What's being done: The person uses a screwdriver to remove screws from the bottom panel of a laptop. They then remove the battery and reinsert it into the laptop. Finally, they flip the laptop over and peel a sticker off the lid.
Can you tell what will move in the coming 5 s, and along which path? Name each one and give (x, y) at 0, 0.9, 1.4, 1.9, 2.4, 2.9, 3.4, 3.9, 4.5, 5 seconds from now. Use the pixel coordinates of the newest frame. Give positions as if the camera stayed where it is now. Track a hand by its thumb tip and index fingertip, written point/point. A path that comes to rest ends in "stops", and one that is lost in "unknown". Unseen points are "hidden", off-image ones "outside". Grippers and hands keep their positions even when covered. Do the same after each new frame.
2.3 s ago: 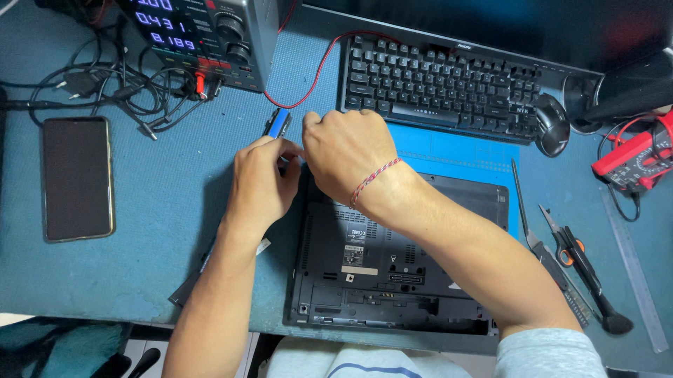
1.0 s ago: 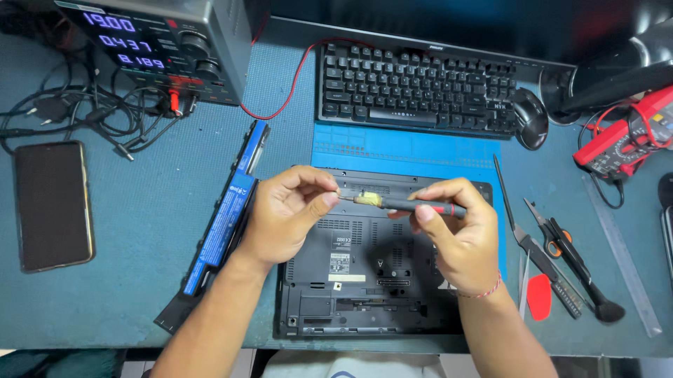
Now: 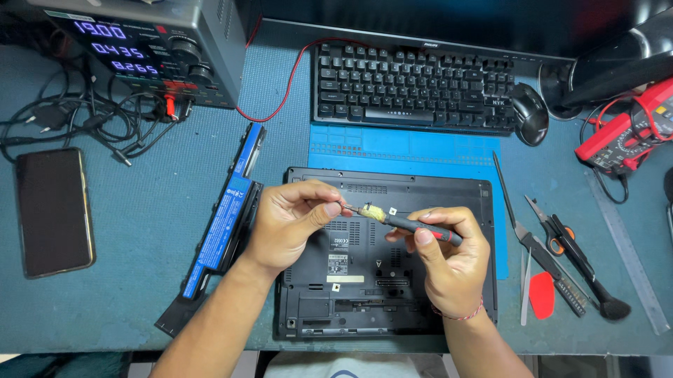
black and red screwdriver with yellow collar: (408, 225) (412, 233) (408, 240) (497, 237) (554, 182) (537, 175) (523, 180) (511, 184) (515, 182) (519, 181)
left hand: (338, 208)/(339, 201) (346, 216)/(349, 209) (353, 224)/(353, 218) (372, 200)/(380, 187) (474, 185)/(492, 183) (480, 176)/(489, 180) (477, 177)/(477, 182) (479, 176)/(482, 178) (480, 178)/(481, 178) (432, 217)/(435, 223)
right hand: (420, 231)/(425, 224) (419, 242)/(426, 233) (421, 239)/(420, 239) (506, 242)/(528, 239) (546, 183)/(564, 175) (529, 178)/(542, 170) (514, 169)/(544, 175) (524, 183)/(537, 173) (521, 172)/(538, 166) (524, 190)/(532, 174)

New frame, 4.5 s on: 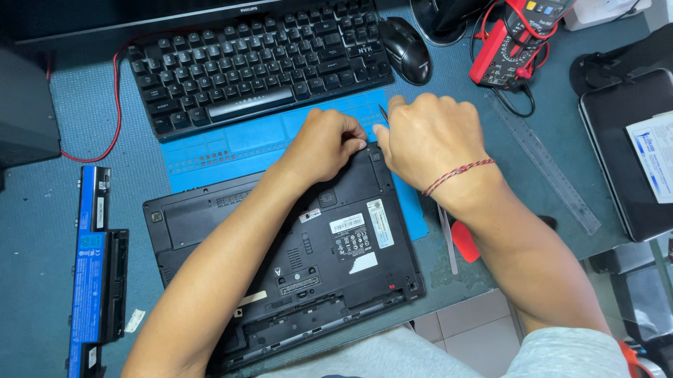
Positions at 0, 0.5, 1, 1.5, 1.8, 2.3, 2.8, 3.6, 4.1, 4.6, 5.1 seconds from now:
black and red screwdriver with yellow collar: (387, 140) (390, 137) (391, 138) (390, 136) (392, 136) (387, 146) (386, 146) (393, 139) (395, 137) (394, 132) (400, 261)
left hand: (363, 141)/(364, 141) (314, 204)/(321, 209) (373, 283)/(394, 275) (389, 281)/(393, 281) (361, 268)/(380, 248) (335, 258)/(351, 208) (335, 254)/(349, 206) (338, 253)/(351, 206) (339, 252)/(352, 205) (364, 244)/(369, 231) (334, 280)/(316, 279)
right hand: (385, 128)/(406, 114) (395, 147)/(401, 125) (393, 148)/(400, 119) (385, 142)/(407, 121) (387, 147)/(405, 119) (389, 135)/(424, 126) (387, 138)/(415, 120) (396, 148)/(406, 131) (391, 143)/(417, 123) (391, 138)/(411, 131) (417, 260)/(417, 244)

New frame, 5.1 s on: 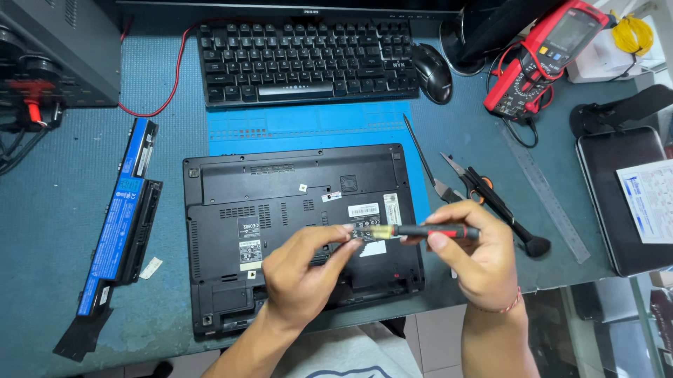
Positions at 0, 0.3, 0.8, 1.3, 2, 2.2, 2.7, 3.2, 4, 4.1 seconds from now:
black and red screwdriver with yellow collar: (419, 231) (413, 255) (415, 262) (466, 212) (431, 177) (428, 175) (418, 179) (421, 179) (425, 178) (418, 182)
left hand: (357, 241)/(343, 235) (352, 260)/(347, 260) (361, 261)/(359, 261) (382, 245)/(389, 210) (429, 253)/(397, 195) (427, 255)/(397, 195) stops
right hand: (433, 234)/(433, 223) (425, 258)/(425, 245) (426, 269)/(423, 259) (476, 214)/(482, 208) (434, 181)/(435, 172) (432, 177)/(435, 168) (423, 176)/(454, 172) (425, 180)/(450, 173) (429, 179)/(445, 170) (424, 167)/(454, 173)

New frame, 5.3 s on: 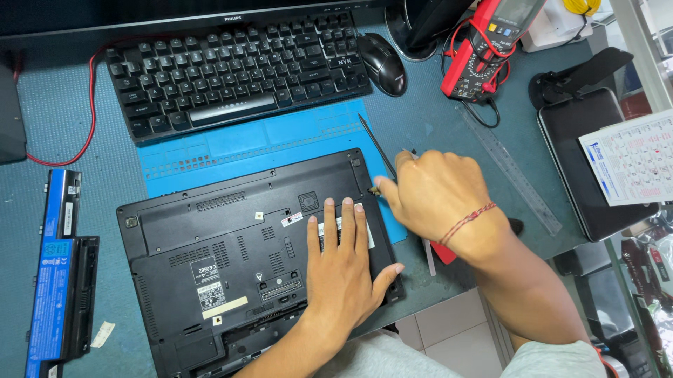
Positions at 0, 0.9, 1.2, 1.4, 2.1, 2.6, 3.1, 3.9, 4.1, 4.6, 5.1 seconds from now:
right hand: (380, 182)/(413, 175) (378, 183)/(405, 174) (376, 177)/(408, 171) (383, 186)/(393, 172) (378, 183)/(404, 175) (385, 196)/(391, 167) (396, 188)/(391, 173) (387, 186)/(401, 178) (374, 182)/(410, 171) (378, 186)/(405, 172) (387, 195)/(399, 172)

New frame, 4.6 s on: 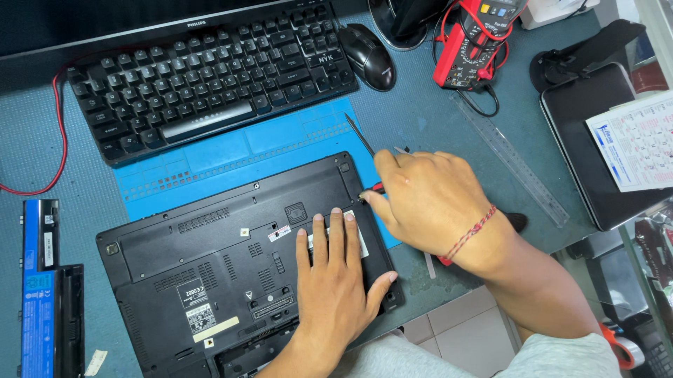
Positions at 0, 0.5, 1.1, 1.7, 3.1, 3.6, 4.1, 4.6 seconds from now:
black and red screwdriver with yellow collar: (374, 189) (373, 191) (372, 194) (374, 191) (352, 307) (337, 294) (310, 294) (300, 188)
left hand: (395, 271)/(349, 216) (396, 271)/(349, 215) (395, 273)/(351, 217) (393, 308)/(357, 255) (296, 325)/(304, 323) (270, 321)/(266, 324) (247, 325)/(245, 329) (259, 288)/(225, 228)
right hand: (366, 195)/(393, 178) (377, 203)/(387, 179) (370, 199)/(391, 182) (372, 186)/(395, 182) (359, 299)/(353, 294) (354, 286)/(351, 280) (316, 283)/(321, 280) (300, 194)/(323, 160)

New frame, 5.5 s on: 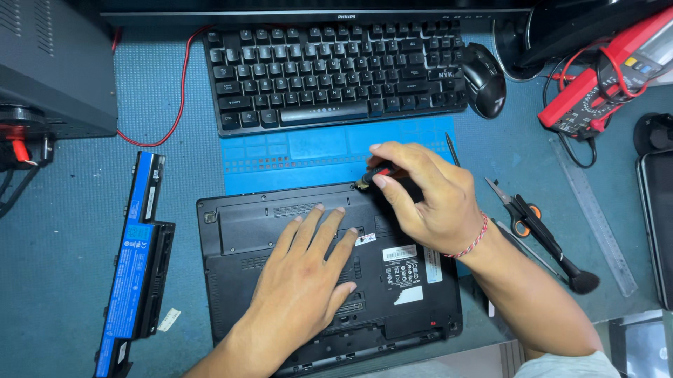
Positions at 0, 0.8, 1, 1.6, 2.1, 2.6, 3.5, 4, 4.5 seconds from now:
black and red screwdriver with yellow collar: (379, 174) (359, 189) (360, 187) (361, 184) (363, 181) (361, 185) (359, 193) hidden hidden
right hand: (380, 174)/(374, 151) (372, 194)/(375, 188) (355, 176)/(385, 172) (353, 184)/(388, 173) (372, 180)/(377, 161) (353, 182)/(381, 170) (391, 199)/(377, 174) (352, 178)/(379, 174) (383, 188)/(372, 178)

